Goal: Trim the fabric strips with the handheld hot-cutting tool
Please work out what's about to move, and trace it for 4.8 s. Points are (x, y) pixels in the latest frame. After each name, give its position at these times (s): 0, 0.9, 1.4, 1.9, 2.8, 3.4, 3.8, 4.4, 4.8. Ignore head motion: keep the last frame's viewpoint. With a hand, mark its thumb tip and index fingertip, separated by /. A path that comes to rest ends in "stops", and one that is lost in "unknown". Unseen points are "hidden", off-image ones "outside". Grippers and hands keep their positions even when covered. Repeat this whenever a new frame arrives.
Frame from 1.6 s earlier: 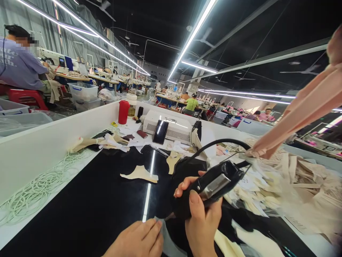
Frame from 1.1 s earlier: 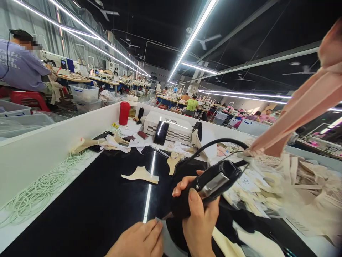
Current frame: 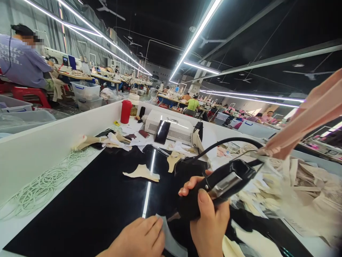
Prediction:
black handheld hot-cutting tool: (218, 188) (265, 238) (265, 239) (265, 239) (263, 233) (260, 233) (262, 233) (260, 230) (261, 229)
translucent grey fabric piece: (168, 238) (168, 239) (164, 241) (164, 239) (164, 238) (164, 237) (164, 237) (164, 237) (162, 231)
left hand: (168, 247)/(162, 233) (167, 253)/(164, 238) outside/(175, 248) (178, 248)/(175, 256) (175, 253)/(177, 254) (176, 256)/(177, 255) (176, 255)/(178, 252) outside/(181, 251) outside
right hand: (199, 184)/(205, 176) (239, 236)/(239, 213) (239, 235)/(239, 214) (241, 235)/(241, 216) (239, 229)/(239, 211) (238, 229)/(240, 212) (239, 229)/(239, 210) (237, 226)/(239, 210) (237, 224)/(240, 209)

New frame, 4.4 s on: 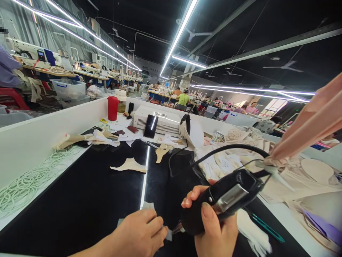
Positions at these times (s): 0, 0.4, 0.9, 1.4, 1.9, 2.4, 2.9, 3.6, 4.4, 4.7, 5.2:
black handheld hot-cutting tool: (223, 198) (224, 197) (222, 195) (225, 203) (206, 191) (175, 182) (163, 177) (160, 177) (162, 176) (165, 177) (174, 180)
translucent grey fabric piece: (151, 220) (149, 216) (150, 216) (150, 216) (148, 215) (141, 216) (138, 218) (134, 220) (135, 218) (135, 215) (137, 212)
left hand: (166, 235)/(166, 230) (170, 249)/(168, 236) (169, 249)/(169, 236) (167, 253)/(167, 237) (123, 220)/(135, 207) (122, 223)/(124, 220) (122, 220)/(124, 217) (118, 225)/(124, 221) (119, 229)/(124, 220) (119, 226)/(123, 220) (118, 225)/(122, 220)
right hand: (205, 197)/(210, 185) (205, 196)/(211, 185) (203, 193)/(209, 184) (205, 199)/(210, 187) (185, 190)/(192, 184) (155, 181)/(167, 174) (145, 178)/(155, 171) (142, 176)/(154, 170) (144, 175)/(156, 170) (147, 175)/(159, 169) (154, 178)/(167, 173)

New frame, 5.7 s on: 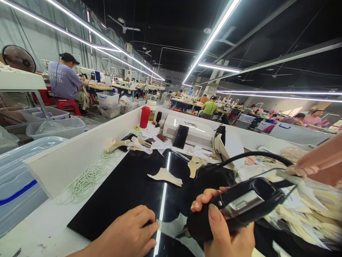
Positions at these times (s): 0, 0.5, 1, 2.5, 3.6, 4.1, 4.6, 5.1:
black handheld hot-cutting tool: (236, 206) (209, 188) (202, 188) (258, 225) (230, 203) (222, 200) (223, 209) (219, 215)
translucent grey fabric piece: (176, 228) (172, 229) (169, 229) (179, 242) (178, 241) (175, 240) (171, 245) (164, 249)
left hand: (158, 233)/(162, 229) (162, 241)/(160, 229) (160, 237)/(161, 231) (169, 247)/(178, 242) outside/(177, 229) outside/(177, 229) outside/(178, 234) outside/(183, 227)
right hand: (211, 199)/(221, 194) (190, 184)/(199, 179) (186, 183)/(194, 178) (232, 214)/(237, 205) (206, 196)/(215, 190) (202, 194)/(210, 190) (202, 204)/(208, 195) (197, 211)/(204, 197)

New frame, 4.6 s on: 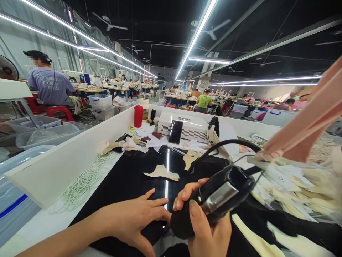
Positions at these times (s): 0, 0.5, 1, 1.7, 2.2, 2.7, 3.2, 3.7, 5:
black handheld hot-cutting tool: (214, 198) (210, 205) (255, 200) (245, 200) (239, 197) (240, 197) (236, 200) (238, 211) hidden
translucent grey fabric piece: (170, 240) (164, 244) (173, 223) (176, 225) (176, 231) (176, 232) (176, 232) (174, 234) (186, 228)
left hand: outside/(176, 228) outside/(181, 220) (153, 220)/(158, 227) (173, 216)/(182, 219) outside/(196, 230) outside/(196, 230) outside/(195, 233) outside/(195, 235) (175, 232)/(179, 234)
right hand: (193, 197)/(200, 187) (188, 204)/(196, 189) (224, 194)/(237, 185) (219, 194)/(230, 185) (215, 194)/(225, 186) (214, 193)/(225, 186) (211, 195)/(220, 187) (214, 206)/(216, 191) unknown

